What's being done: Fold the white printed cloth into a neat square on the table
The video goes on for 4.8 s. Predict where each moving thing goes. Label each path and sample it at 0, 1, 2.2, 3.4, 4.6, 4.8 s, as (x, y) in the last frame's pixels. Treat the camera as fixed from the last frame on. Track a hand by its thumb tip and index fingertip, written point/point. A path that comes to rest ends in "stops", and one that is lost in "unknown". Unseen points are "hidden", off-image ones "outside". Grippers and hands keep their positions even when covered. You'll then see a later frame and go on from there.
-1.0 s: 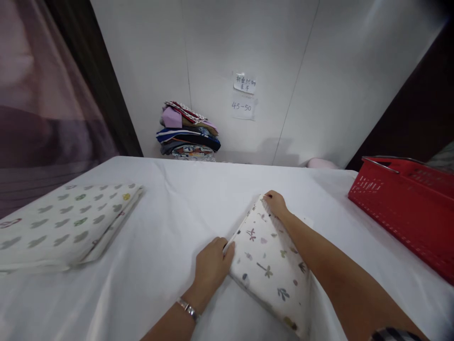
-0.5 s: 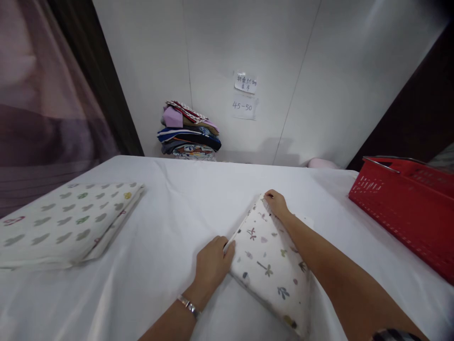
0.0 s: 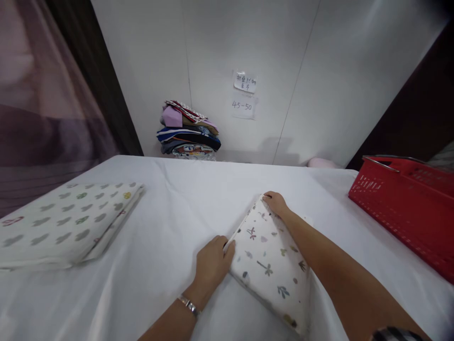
white cloth with small leaf print: (273, 252) (273, 251) (274, 248) (274, 247) (281, 239) (282, 243)
left hand: (232, 242)/(227, 253) (232, 242)/(227, 252) (232, 241)/(228, 252) (232, 242)/(227, 252) (254, 268)/(246, 284) (254, 269)/(247, 283)
right hand: (264, 198)/(263, 198) (263, 195)/(262, 197) (251, 210)/(254, 201) (257, 210)/(261, 200) (297, 219)/(293, 204) (279, 237)/(276, 223)

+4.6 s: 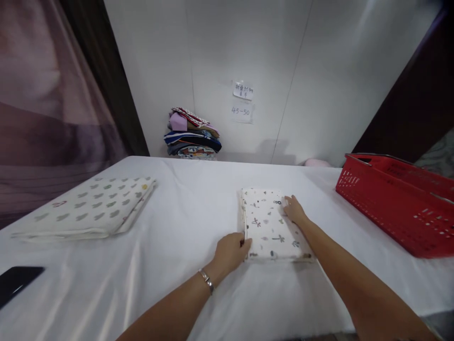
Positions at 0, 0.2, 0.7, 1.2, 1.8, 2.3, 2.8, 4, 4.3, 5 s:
left hand: (249, 239)/(242, 252) (249, 240)/(243, 251) (242, 227)/(240, 238) (248, 195)/(244, 202) (246, 196)/(242, 199) (246, 196)/(242, 198) (246, 194)/(241, 195) (247, 193)/(238, 198) (249, 204)/(241, 211) (258, 218)/(251, 226)
right hand: (286, 207)/(284, 195) (270, 219)/(269, 209) (256, 248)/(246, 240) (252, 257)/(243, 247) (252, 260)/(241, 246) (251, 260)/(241, 246) (252, 261)/(241, 247) (250, 271)/(238, 250) (273, 240)/(267, 225) (297, 213)/(297, 200)

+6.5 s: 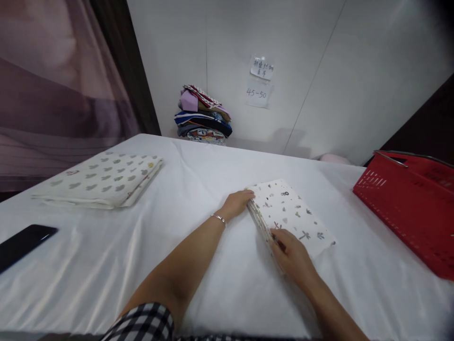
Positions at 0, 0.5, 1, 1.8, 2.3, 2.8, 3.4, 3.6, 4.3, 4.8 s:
left hand: (245, 200)/(256, 198) (243, 199)/(255, 197) (248, 202)/(254, 198) (249, 200)/(255, 199) (249, 199)/(255, 198) (249, 203)/(256, 199) (253, 208)/(259, 200) (253, 208)/(259, 201) (247, 201)/(255, 200) (246, 198)/(251, 196)
right hand: (273, 240)/(268, 231) (260, 215)/(260, 214) (262, 213)/(259, 213) (263, 213)/(260, 214) (266, 213)/(261, 214) (266, 213)/(261, 213) (266, 212)/(261, 212) (266, 212)/(261, 212) (262, 221)/(260, 217) (261, 223)/(258, 220)

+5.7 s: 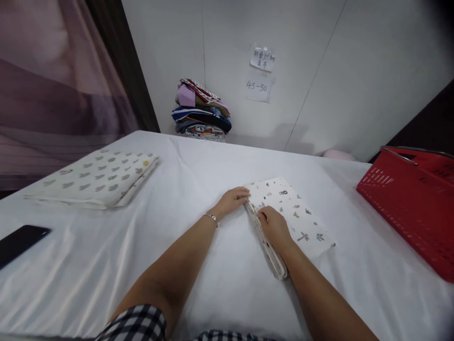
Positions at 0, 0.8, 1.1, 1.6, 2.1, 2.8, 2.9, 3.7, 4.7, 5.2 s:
left hand: (247, 198)/(252, 197) (243, 196)/(251, 196) (242, 196)/(250, 195) (241, 195)/(248, 194) (247, 194)/(248, 195) (248, 198)/(249, 194) (248, 198)/(249, 194) (249, 201)/(246, 204) (249, 208)/(256, 207) (255, 211)/(259, 210)
right hand: (261, 213)/(258, 217) (259, 215)/(257, 216) (257, 217)/(256, 214) (257, 218)/(254, 213) (260, 234)/(257, 227) (294, 290)/(288, 268) (310, 280)/(309, 260) (324, 230)/(343, 219) (293, 238)/(286, 231) (279, 225)/(274, 222)

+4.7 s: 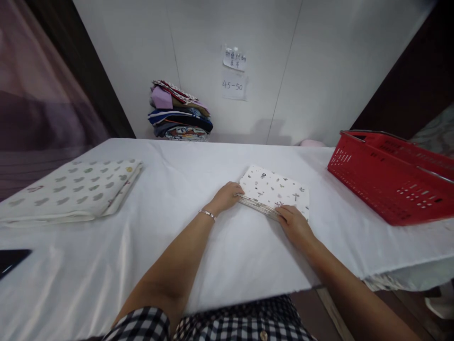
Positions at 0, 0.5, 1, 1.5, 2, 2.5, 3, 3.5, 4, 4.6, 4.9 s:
left hand: (240, 197)/(246, 196) (245, 199)/(249, 198) (243, 197)/(247, 197) (246, 197)/(248, 195) (298, 224)/(304, 220) (300, 225)/(305, 224) (298, 226)/(300, 222) (300, 221)/(299, 222) (302, 227)/(296, 231) (301, 226)/(300, 229) (299, 226)/(298, 227)
right hand: (280, 215)/(273, 211) (267, 207)/(263, 206) (275, 215)/(268, 209) (310, 227)/(307, 223) (308, 226)/(303, 225) (308, 232)/(304, 232) (308, 231)/(305, 232) (308, 230)/(304, 232) stops

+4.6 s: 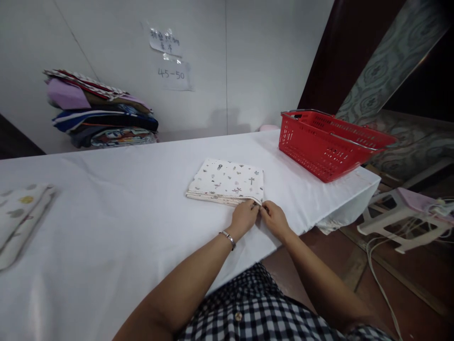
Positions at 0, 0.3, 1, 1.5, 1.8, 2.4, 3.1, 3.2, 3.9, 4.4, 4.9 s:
white cloth with small leaf print: (228, 182) (228, 182) (228, 182) (228, 182) (227, 182) (227, 182) (227, 182) (227, 182) (223, 183) (197, 188) (193, 189)
left hand: (257, 207)/(258, 209) (255, 207)/(256, 208) (259, 209)/(262, 212) (261, 208)/(260, 209) (260, 207)/(258, 209) (258, 209)/(258, 209) (262, 207)/(260, 208) (261, 207)/(259, 209) (193, 182)/(185, 178) (171, 194)/(164, 187) (224, 196)/(226, 196)
right hand: (262, 208)/(260, 211) (262, 207)/(261, 211) (261, 207)/(260, 211) (261, 207)/(260, 211) (261, 207)/(260, 211) (262, 206)/(261, 210) (260, 208)/(259, 211) (259, 211)/(257, 213) (249, 184)/(252, 170) (237, 183)/(236, 184) (233, 200)/(232, 193)

